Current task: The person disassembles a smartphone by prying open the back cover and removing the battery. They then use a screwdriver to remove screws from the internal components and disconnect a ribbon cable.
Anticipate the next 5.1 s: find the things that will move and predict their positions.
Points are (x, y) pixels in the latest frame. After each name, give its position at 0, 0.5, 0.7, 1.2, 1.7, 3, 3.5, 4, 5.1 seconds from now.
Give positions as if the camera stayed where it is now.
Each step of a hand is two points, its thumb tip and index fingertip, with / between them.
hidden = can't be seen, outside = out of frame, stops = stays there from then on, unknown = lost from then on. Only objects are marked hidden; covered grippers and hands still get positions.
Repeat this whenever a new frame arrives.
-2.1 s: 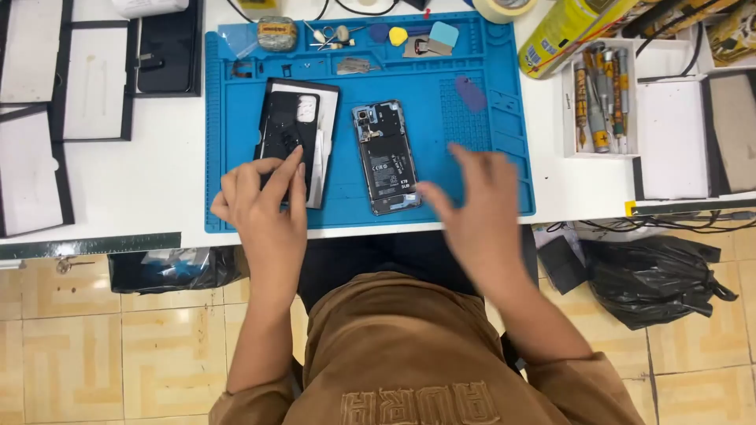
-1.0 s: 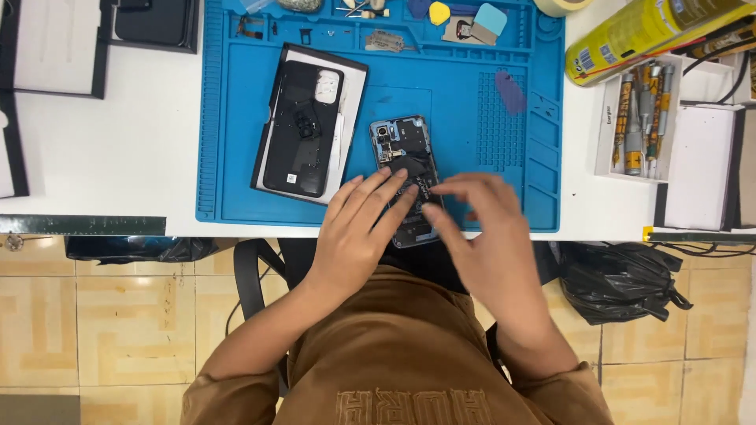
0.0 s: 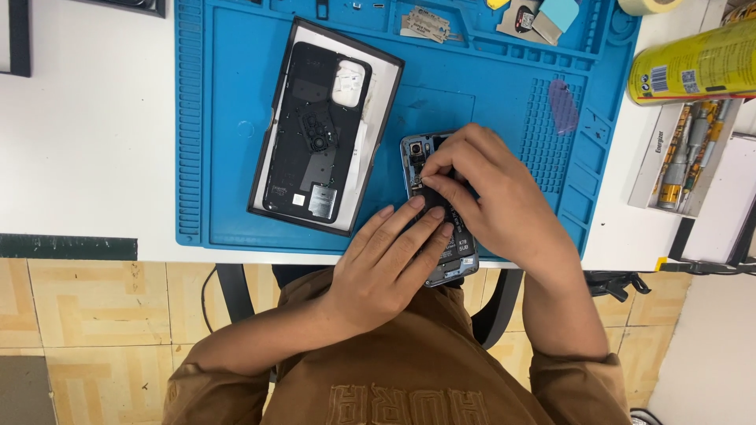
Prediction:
smartphone body with exposed battery: (438, 208) (440, 193) (439, 186) (440, 190) (483, 160) (470, 137) (464, 136) (465, 142) (490, 182)
blue phone midframe: (438, 208) (440, 193) (439, 186) (440, 190) hidden hidden hidden hidden hidden
left hand: (436, 238)/(448, 228) (438, 231)/(450, 221) (444, 226)/(448, 217) (441, 224)/(447, 219) (499, 178)/(499, 137) (519, 146)/(517, 50) (514, 145)/(504, 38) (517, 152)/(509, 55) (547, 208)/(584, 133)
right hand: (428, 177)/(429, 175) (460, 167)/(466, 161) (472, 172)/(478, 163) (491, 169)/(497, 162) (490, 205)/(515, 179) (484, 221)/(477, 206) (481, 220)/(478, 209) (478, 222)/(479, 203) (506, 208)/(541, 174)

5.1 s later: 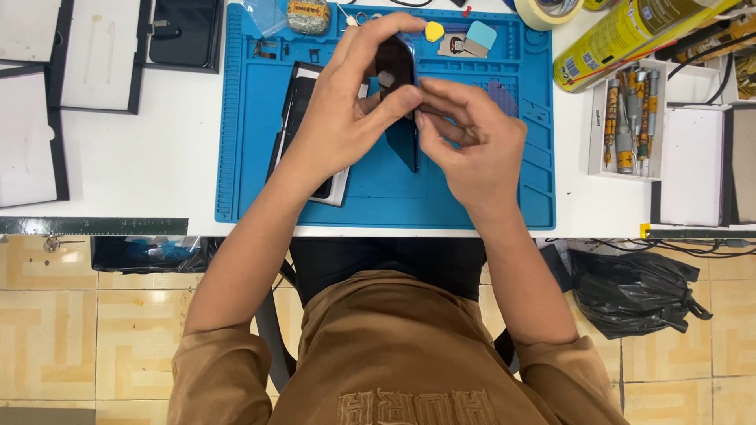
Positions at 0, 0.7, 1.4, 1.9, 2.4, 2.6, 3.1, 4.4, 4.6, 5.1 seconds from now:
smartphone body with exposed battery: (399, 97) (409, 99) (415, 100) (417, 111) (438, 132) (433, 129) (468, 160) (435, 144) stops
left hand: (420, 89)/(416, 30) (440, 133)/(439, 42) (442, 139)/(443, 47) (444, 140)/(453, 62) (455, 161)/(449, 70) (454, 172)/(401, 52) (450, 179)/(480, 111) (435, 124)/(485, 106) (416, 148)/(430, 48) (473, 205)/(436, 69)
right hand: (419, 119)/(427, 83) (441, 100)/(447, 71) (447, 94)/(448, 75) (454, 93)/(452, 82) (463, 106)/(461, 105) (450, 100)/(433, 55) (527, 147)/(528, 137) (469, 175)/(466, 153) (462, 188)/(463, 163) (452, 192)/(457, 168)

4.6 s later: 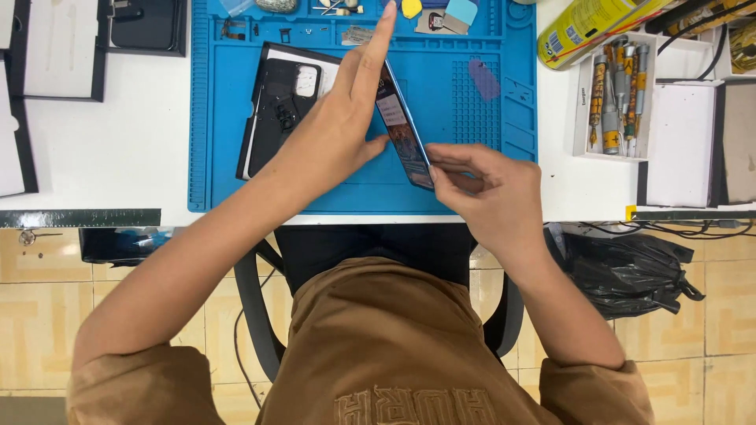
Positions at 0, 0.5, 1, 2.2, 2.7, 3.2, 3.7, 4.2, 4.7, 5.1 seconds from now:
smartphone body with exposed battery: (400, 120) (398, 123) (395, 125) (402, 113) (411, 121) (434, 129) (449, 136) (444, 138) (451, 136) (449, 133)
left hand: (388, 132)/(387, 22) (442, 191)/(395, 45) (439, 178)/(389, 54) (441, 163)/(407, 53) (442, 166)/(418, 87) (458, 172)/(456, 110) (464, 183)/(429, 106) (417, 163)/(446, 90) (410, 135)/(471, 90) (411, 134)/(469, 85)
right hand: (432, 174)/(432, 147) (420, 178)/(424, 152) (418, 155)/(425, 92) (422, 119)/(423, 45) (433, 114)/(434, 81) (468, 111)/(481, 91) (486, 113)/(460, 64) (500, 122)/(498, 110) (514, 154)/(514, 129) (507, 156)/(512, 125)

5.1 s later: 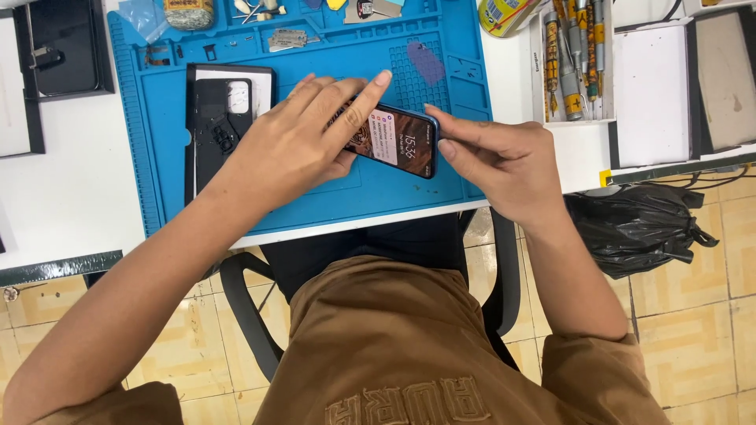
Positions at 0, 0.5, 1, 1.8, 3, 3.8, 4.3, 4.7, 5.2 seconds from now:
smartphone body with exposed battery: (378, 133) (364, 125) (358, 124) (370, 140) (329, 129) (309, 134) (306, 135) (294, 132) (297, 133)
left hand: (348, 137)/(383, 81) (343, 143)/(366, 68) (343, 143)/(361, 69) (341, 141)/(373, 86) (326, 122)/(353, 118) (283, 133)/(242, 67) (279, 135)/(233, 77) (271, 135)/(212, 85) (277, 137)/(214, 88)
right hand: (443, 148)/(441, 115) (428, 165)/(426, 105) (423, 175)/(421, 103) (424, 138)/(417, 118) (355, 150)/(328, 103) (345, 175)/(306, 106) (343, 172)/(308, 126) (349, 166)/(323, 143) (349, 163)/(324, 149)

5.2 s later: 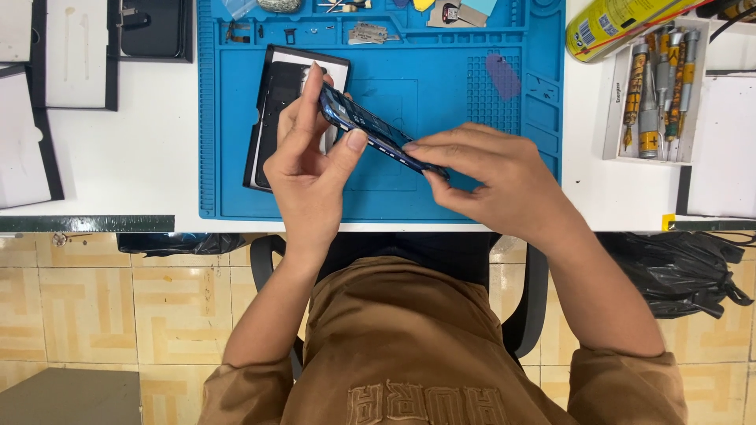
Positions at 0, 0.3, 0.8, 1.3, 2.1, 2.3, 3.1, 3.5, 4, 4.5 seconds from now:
smartphone body with exposed battery: (383, 135) (378, 135) (379, 148) (343, 129) (383, 165) (376, 160) (410, 150) (420, 136) (419, 136) (413, 137)
blue phone midframe: (383, 137) (378, 139) (380, 147) (344, 129) (382, 169) (375, 163) (410, 151) (422, 136) (422, 136) (416, 135)
left hand: (361, 136)/(312, 79) (361, 141)/(312, 84) (365, 156)/(317, 94) (360, 157)/(314, 101) (362, 210)/(294, 138) (372, 215)/(298, 180) (441, 205)/(419, 133) (440, 166)/(447, 130) (441, 164)/(449, 129) (431, 164)/(448, 133)
right hand: (425, 171)/(407, 155) (426, 162)/(408, 155) (390, 154)/(372, 127) (390, 145)/(350, 134) (429, 205)/(397, 119) (426, 178)/(385, 103) (454, 193)/(435, 163) (472, 204)/(456, 163) (472, 205)/(459, 171) (459, 183)/(446, 176)

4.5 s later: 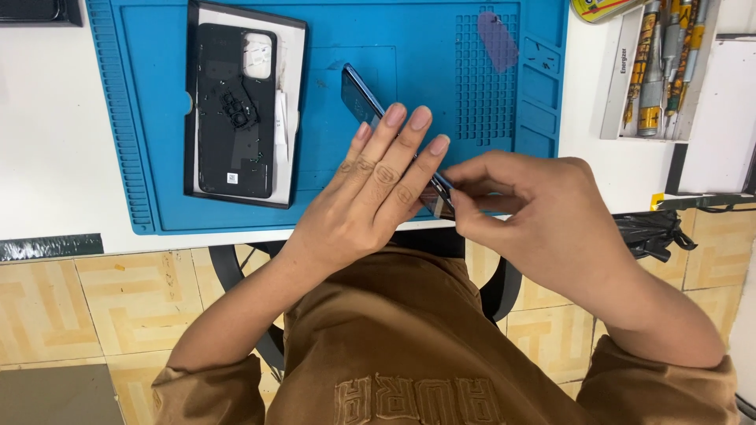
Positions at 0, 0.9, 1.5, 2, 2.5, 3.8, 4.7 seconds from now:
smartphone body with exposed battery: (397, 145) (402, 129) (407, 136) (409, 135) stops
blue phone midframe: (400, 142) (407, 130) (413, 134) (414, 129) (417, 127) (418, 192) (233, 161)
left hand: (420, 176)/(441, 141) (399, 201)/(383, 148) (360, 172)/(385, 63) (361, 166)/(384, 75) (364, 165)/(383, 80) (353, 177)/(377, 176) (159, 182)/(107, 109)
right hand: (456, 201)/(439, 191) (436, 206)/(418, 92) (454, 180)/(428, 98) (454, 174)/(425, 91) (455, 168)/(425, 86) (483, 207)/(471, 193) (338, 206)/(313, 205)

